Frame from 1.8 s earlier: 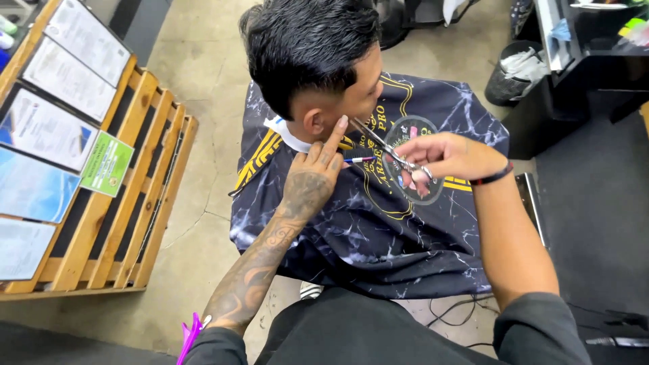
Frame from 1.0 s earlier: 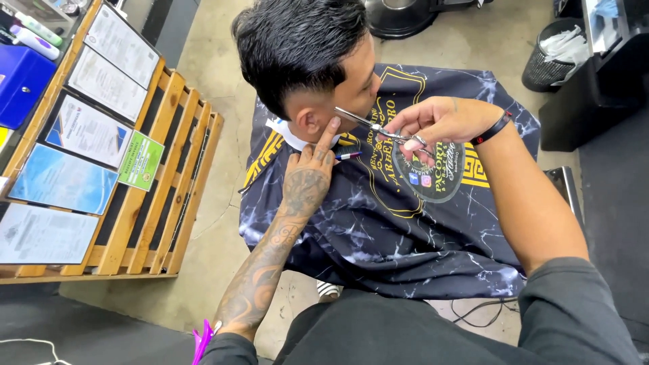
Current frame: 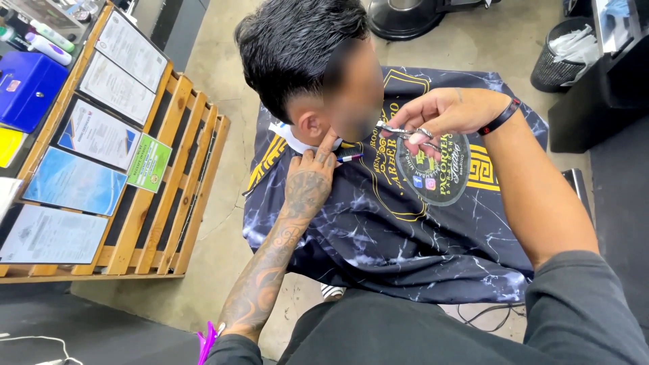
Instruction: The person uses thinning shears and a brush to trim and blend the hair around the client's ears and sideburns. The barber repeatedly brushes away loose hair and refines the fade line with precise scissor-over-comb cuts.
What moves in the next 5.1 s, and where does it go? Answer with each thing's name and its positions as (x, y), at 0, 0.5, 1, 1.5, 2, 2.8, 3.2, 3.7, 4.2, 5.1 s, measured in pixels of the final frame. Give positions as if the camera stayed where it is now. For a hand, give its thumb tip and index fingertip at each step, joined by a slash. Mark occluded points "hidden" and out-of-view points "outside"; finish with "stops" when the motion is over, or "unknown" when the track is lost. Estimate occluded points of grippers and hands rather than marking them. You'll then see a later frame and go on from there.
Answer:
silver thinning shears: (387, 128) (386, 128) (385, 126) (389, 128) (392, 126) (389, 123) (384, 120) (384, 118) (384, 119) (420, 155)
small blue, white and red striped brush: (348, 158) (347, 159) (348, 157) (345, 159) (344, 158) (346, 158) (346, 158) (344, 158) (341, 159) (337, 136)
left hand: (339, 163)/(328, 156) (339, 163)/(327, 157) (338, 162)/(328, 156) (324, 154)/(326, 164) (333, 151)/(328, 151) (325, 151)/(327, 164) (324, 151)/(327, 164) (332, 151)/(329, 145) (321, 150)/(328, 139) (327, 149)/(318, 145)
right hand: (417, 140)/(392, 135) (418, 142)/(391, 139) (417, 141)/(390, 135) (421, 146)/(395, 139) (424, 142)/(396, 133) (423, 141)/(396, 130) (418, 141)/(390, 126) (417, 137)/(387, 124) (417, 135)/(390, 125) (446, 184)/(415, 162)

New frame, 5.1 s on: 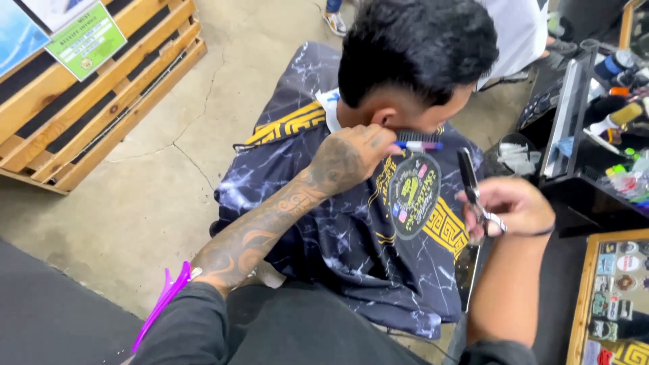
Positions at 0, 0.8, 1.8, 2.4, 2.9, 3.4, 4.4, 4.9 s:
silver thinning shears: (474, 198) hidden (297, 49) (346, 1) (360, 8) (363, 24) (375, 8) (364, 12)
small blue, white and red striped brush: (414, 144) (162, 137) (240, 13) outside (422, 24) (424, 49) hidden hidden
left hand: (398, 151)/(387, 142) (150, 148)/(160, 150) (235, 11)/(231, 16) outside (428, 14)/(426, 24) (433, 48)/(436, 59) (357, 39)/(417, 68) unknown

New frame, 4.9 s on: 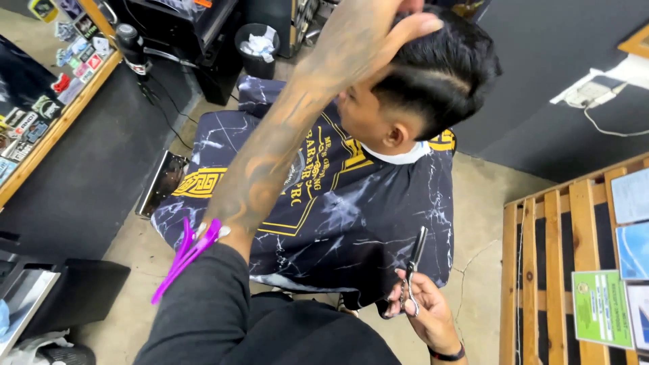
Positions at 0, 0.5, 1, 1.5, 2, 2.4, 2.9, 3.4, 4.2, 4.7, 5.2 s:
silver thinning shears: (411, 272) (403, 278) (395, 283) (387, 283) (395, 286) (412, 296) (408, 289) (426, 263) (418, 161) stops
small blue, white and red striped brush: hidden hidden (337, 138) (342, 72) (356, 54) (337, 73) (378, 117) (359, 147) (385, 160) stops
right hand: (407, 304)/(402, 273) (400, 311)/(395, 280) (388, 314)/(387, 284) (378, 316)/(379, 284) (385, 317)/(387, 285) (399, 328)/(403, 296) (398, 321)/(399, 291) (423, 295)/(417, 265) (425, 198)/(414, 169) stops

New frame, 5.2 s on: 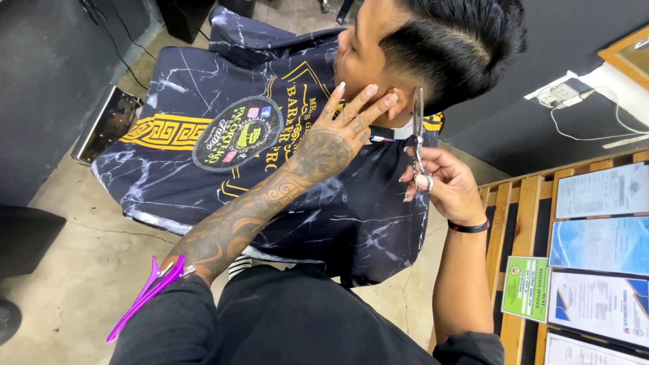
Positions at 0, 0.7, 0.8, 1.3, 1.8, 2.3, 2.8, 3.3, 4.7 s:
right hand: (420, 179)/(414, 149) (426, 177)/(419, 146) (424, 177)/(417, 148) (430, 177)/(421, 147) (426, 180)/(418, 150) (429, 178)/(421, 148) (434, 179)/(426, 147) (426, 182)/(417, 154) (427, 177)/(419, 148)

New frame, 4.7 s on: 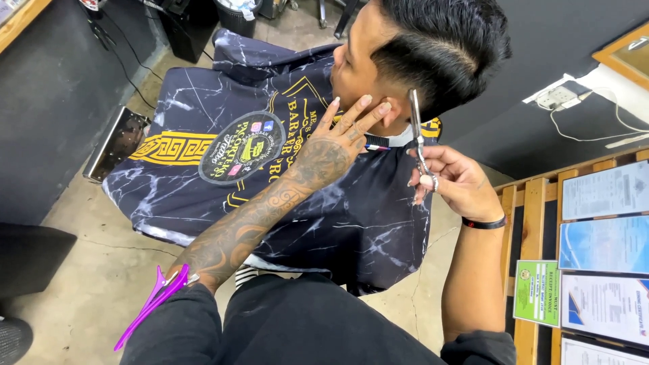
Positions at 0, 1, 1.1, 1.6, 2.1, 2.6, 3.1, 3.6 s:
silver thinning shears: (420, 142) (417, 140) (415, 141) (413, 137) (413, 139) (404, 213) (414, 169) (401, 146)
small blue, white and red striped brush: (376, 144) (376, 143) (375, 145) (375, 144) (377, 144) (394, 112) (392, 148) (382, 140)
left hand: (369, 145)/(362, 136) (369, 146)/(363, 136) (368, 145)/(363, 135) (369, 146)/(363, 136) (369, 144)/(361, 135) (377, 117)/(361, 109) (393, 148)/(381, 134) (373, 138)/(368, 130)
right hand: (425, 181)/(415, 153) (421, 180)/(411, 152) (420, 180)/(410, 151) (418, 177)/(409, 148) (418, 179)/(408, 151) (416, 249)/(400, 220) (417, 211)/(408, 177) (401, 183)/(397, 157)

